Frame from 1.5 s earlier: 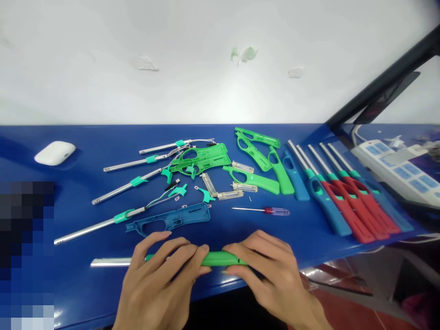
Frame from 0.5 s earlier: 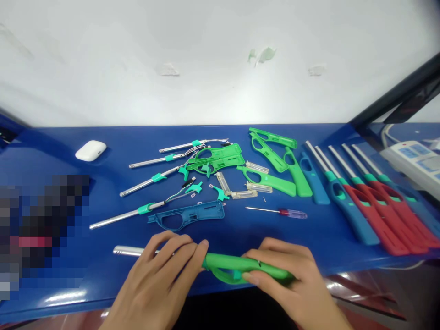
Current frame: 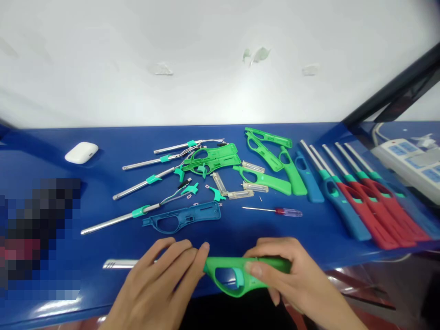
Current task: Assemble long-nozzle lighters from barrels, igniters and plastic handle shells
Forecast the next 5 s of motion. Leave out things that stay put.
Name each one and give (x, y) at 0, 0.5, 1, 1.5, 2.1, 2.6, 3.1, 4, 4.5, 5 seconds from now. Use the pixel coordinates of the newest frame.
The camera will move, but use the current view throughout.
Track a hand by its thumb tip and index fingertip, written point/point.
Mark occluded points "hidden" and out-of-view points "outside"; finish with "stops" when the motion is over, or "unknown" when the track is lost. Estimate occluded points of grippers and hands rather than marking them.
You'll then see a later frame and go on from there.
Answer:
green long-nozzle lighter: (214, 269) (206, 257) (197, 255) (187, 253) (203, 245) (204, 245) (205, 246) (186, 254) (193, 252) (188, 251)
red and purple screwdriver: (279, 211) (279, 211) (295, 209) (274, 196) (277, 197) (270, 206) (274, 212) (284, 212) stops
green handle shell half: (246, 274) (234, 258) hidden hidden hidden hidden hidden hidden hidden hidden
left hand: (181, 270)/(209, 250) (172, 263)/(197, 243) unknown
right hand: (239, 269)/(236, 271) (251, 243)/(240, 241) (295, 212)/(290, 209) (263, 199)/(264, 195) (266, 195)/(266, 198) (262, 202)/(263, 206) (261, 214)/(259, 214) (269, 210)/(267, 216) (268, 211)/(265, 214) (267, 211)/(261, 214)

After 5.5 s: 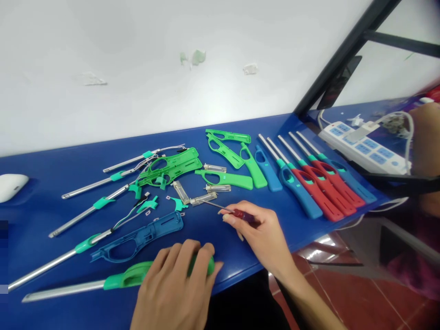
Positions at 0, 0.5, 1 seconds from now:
green long-nozzle lighter: (133, 277) (113, 292) (137, 274)
red and purple screwdriver: (237, 213) (230, 208) (248, 204)
left hand: (209, 261)/(212, 249) (204, 266)/(198, 256) (193, 280)/(209, 247)
right hand: (222, 214)/(220, 215) (224, 208)/(220, 209) (242, 206)/(238, 197)

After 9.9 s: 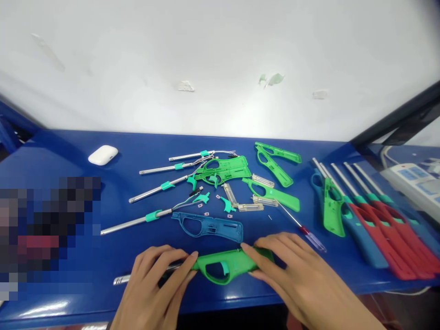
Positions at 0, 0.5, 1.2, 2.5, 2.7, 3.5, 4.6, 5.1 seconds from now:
green long-nozzle lighter: (206, 265) (207, 263) (210, 268) (218, 270) (220, 275) (218, 281) (221, 284) (221, 276)
green handle shell half: (232, 263) (233, 261) (238, 266) (251, 274) (253, 279) (252, 287) (250, 288) (247, 279)
left hand: (182, 269)/(199, 256) (182, 268)/(199, 255) (181, 273)/(198, 262) (180, 279)/(203, 264) (187, 276)/(207, 264) (186, 276)/(210, 269) unknown
right hand: (259, 272)/(243, 247) (257, 270)/(240, 245) (261, 268)/(250, 247) (271, 279)/(264, 256) (275, 285)/(266, 259) (263, 288)/(251, 272) (265, 287)/(250, 285) (308, 234)/(315, 228)

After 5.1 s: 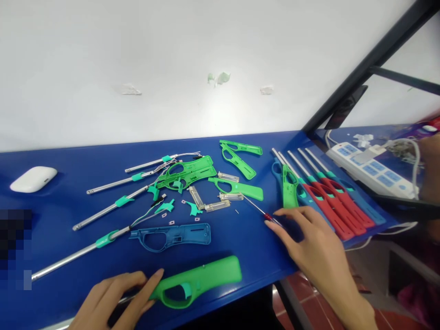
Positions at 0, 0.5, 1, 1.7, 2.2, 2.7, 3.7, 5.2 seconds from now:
green long-nozzle lighter: (187, 288) (187, 281) (175, 274) (181, 277) stops
red and purple screwdriver: (268, 217) (273, 206) (247, 208) (244, 243) (244, 241) (239, 254) (237, 268) (242, 303)
green handle shell half: (215, 282) (213, 274) (204, 267) hidden hidden hidden hidden hidden
right hand: (270, 221)/(277, 214) (269, 211)/(262, 210) (236, 207)/(238, 212) (230, 240)/(235, 253) (223, 241)/(224, 247) (223, 252)/(220, 257) (245, 256)/(221, 254) (257, 282)/(220, 252)

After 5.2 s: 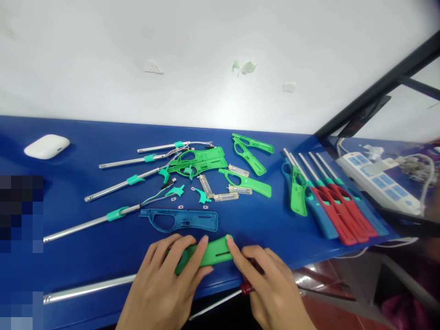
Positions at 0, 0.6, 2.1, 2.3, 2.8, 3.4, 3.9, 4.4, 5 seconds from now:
red and purple screwdriver: (245, 289) (256, 299) (268, 250) (250, 242) (247, 245) (252, 234) (241, 245) (238, 244) (252, 240)
right hand: (259, 272)/(227, 239) (264, 281)/(236, 244) (280, 248)/(275, 258) (248, 244)/(241, 235) (262, 256)/(254, 244) (268, 237)/(254, 226) (264, 256)/(247, 244) (262, 257)/(246, 239) (265, 245)/(249, 230)

